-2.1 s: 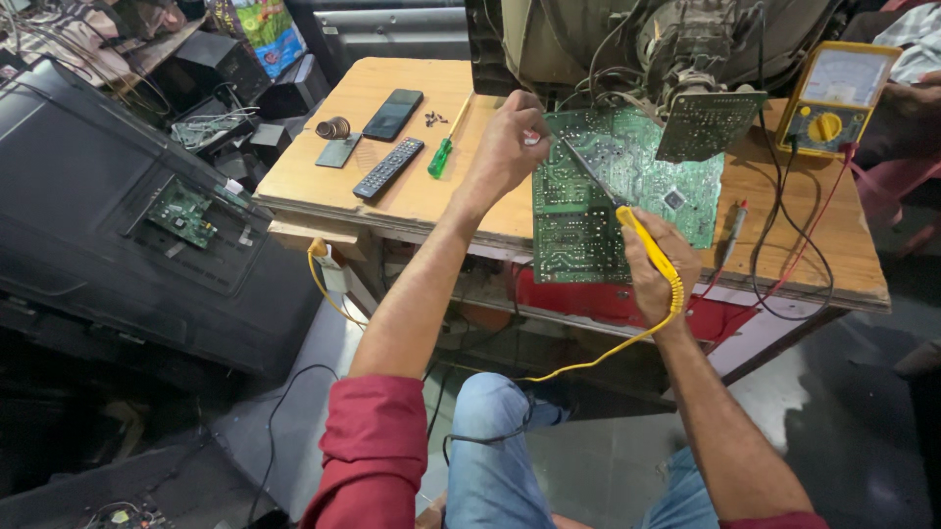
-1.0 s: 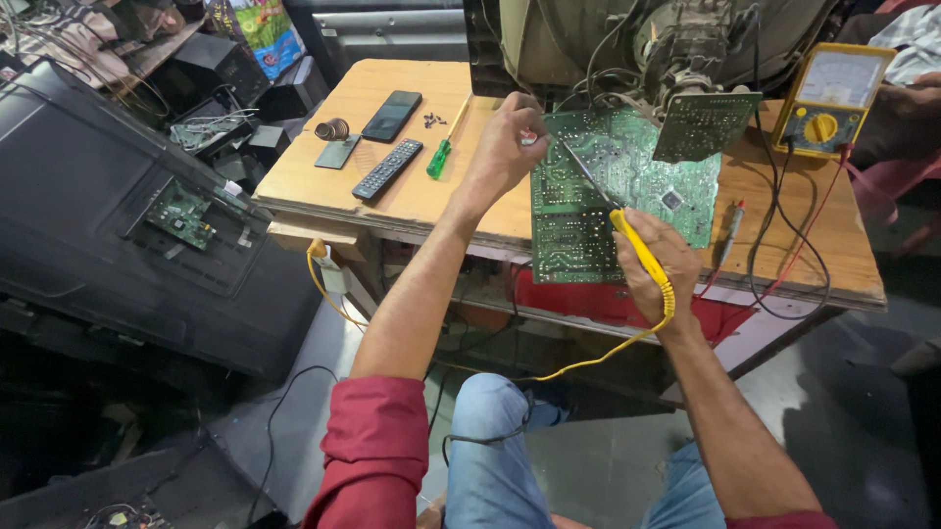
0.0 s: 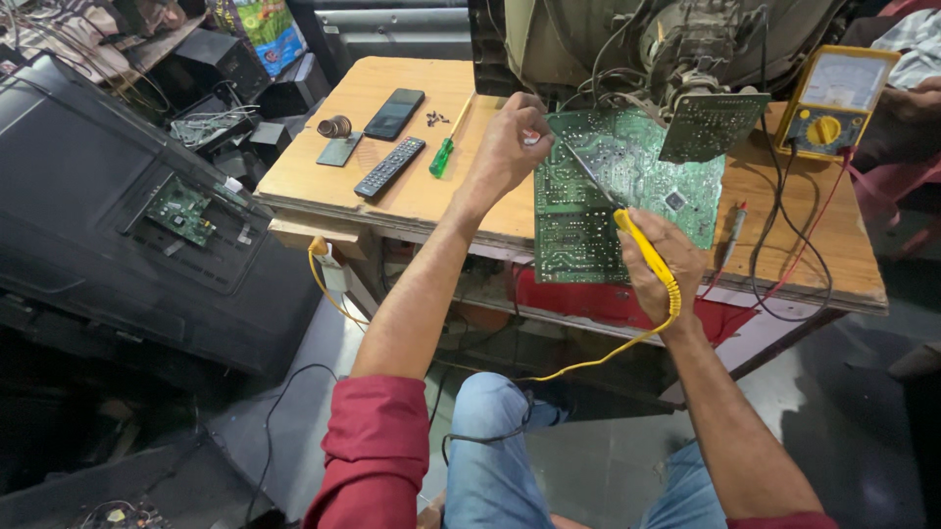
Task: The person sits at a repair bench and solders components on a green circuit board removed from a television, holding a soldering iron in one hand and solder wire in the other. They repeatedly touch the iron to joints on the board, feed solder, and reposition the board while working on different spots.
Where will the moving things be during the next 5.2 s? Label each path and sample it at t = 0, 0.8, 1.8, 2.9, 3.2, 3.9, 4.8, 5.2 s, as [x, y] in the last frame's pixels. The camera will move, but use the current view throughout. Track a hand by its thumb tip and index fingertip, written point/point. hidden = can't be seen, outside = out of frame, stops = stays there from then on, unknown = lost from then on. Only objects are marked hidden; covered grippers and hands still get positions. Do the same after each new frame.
small coil of solder wire: [531, 140] [529, 140] [529, 144] [541, 142] [545, 137] [547, 121] stops
left hand: [550, 139]/[546, 136] [550, 140]/[545, 136] [550, 141]/[544, 137] [555, 143]/[555, 136] [555, 138]/[554, 134] [558, 119]/[556, 117] stops
right hand: [628, 239]/[635, 212] [629, 233]/[636, 209] [640, 233]/[648, 215] [641, 228]/[648, 211] [643, 226]/[650, 210] [628, 214]/[639, 194] stops

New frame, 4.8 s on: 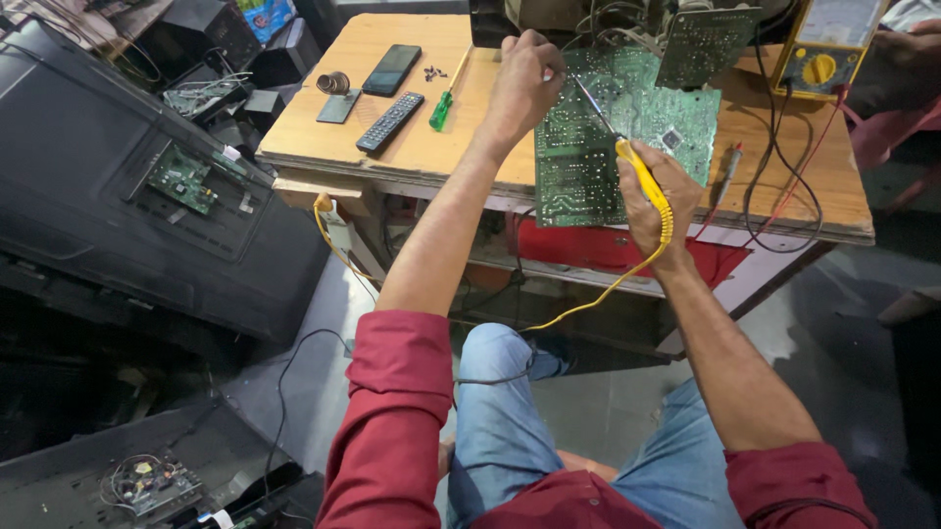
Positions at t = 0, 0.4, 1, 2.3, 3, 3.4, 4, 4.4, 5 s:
small coil of solder wire: [548, 75] [543, 74] [537, 75] [535, 86] stops
left hand: [557, 70]/[560, 70] [553, 72]/[555, 70] [551, 79]/[552, 72] [551, 84]/[548, 80] stops

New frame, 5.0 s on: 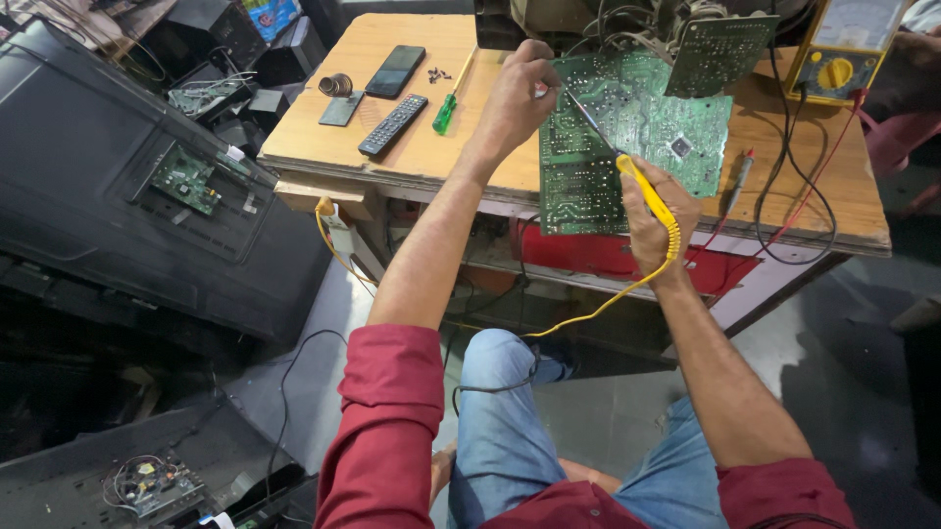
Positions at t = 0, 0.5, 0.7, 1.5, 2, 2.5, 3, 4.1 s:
yellow soldering iron: [625, 163] [627, 162] [628, 162] [629, 162] [629, 160] [632, 160] [628, 225] [683, 250]
small coil of solder wire: [541, 91] [543, 89] [543, 91] [540, 88] [538, 90] [537, 92] [560, 241] [620, 269]
left hand: [556, 90]/[555, 84] [557, 89]/[555, 84] [556, 87]/[556, 82] [560, 86]/[554, 81] [558, 87]/[553, 82] [558, 88]/[554, 84] [588, 238]/[585, 237] [651, 268]/[647, 268]
right hand: [627, 178]/[634, 158] [629, 176]/[638, 157] [629, 177]/[638, 157] [631, 177]/[639, 156] [631, 174]/[638, 153] [636, 173]/[643, 152] [622, 248]/[622, 228] [668, 267]/[675, 261]

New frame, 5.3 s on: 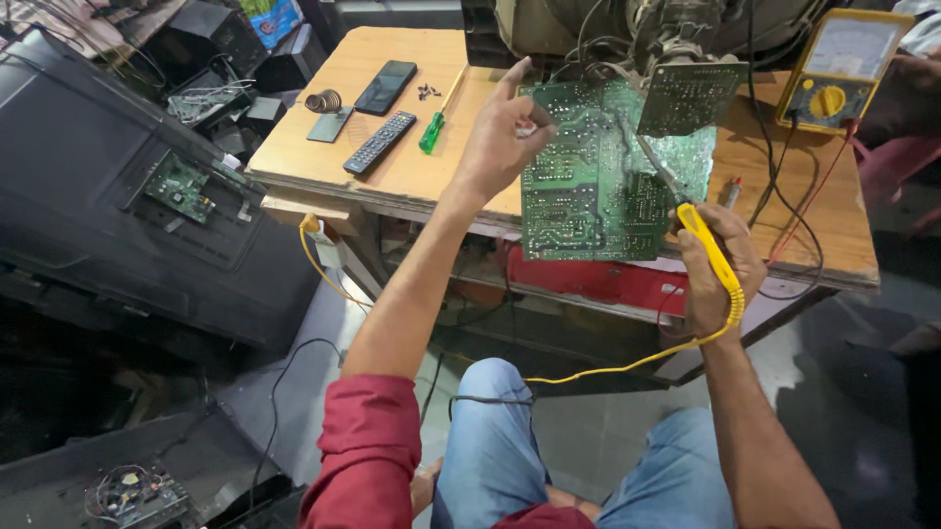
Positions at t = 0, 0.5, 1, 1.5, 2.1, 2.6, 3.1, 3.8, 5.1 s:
yellow soldering iron: [688, 216] [687, 227] [664, 230] [670, 237] [647, 236] [642, 241] [737, 261] [717, 282] [696, 255]
small coil of solder wire: [525, 129] [530, 130] [527, 134] [526, 140] [530, 146] [530, 146] [542, 167] [559, 204] [581, 197]
left hand: [549, 131]/[540, 125] [551, 136]/[547, 128] [545, 141]/[538, 132] [538, 151]/[537, 144] [543, 156]/[537, 149] [543, 154]/[539, 149] [556, 166]/[550, 162] [577, 197]/[569, 193] [588, 190]/[584, 184]
right hand: [687, 231]/[692, 216] [692, 244]/[694, 226] [670, 248]/[675, 232] [676, 251]/[679, 237] [653, 249]/[657, 234] [647, 253]/[651, 237] [763, 274]/[755, 259] [738, 293]/[733, 279] [711, 264]/[707, 252]

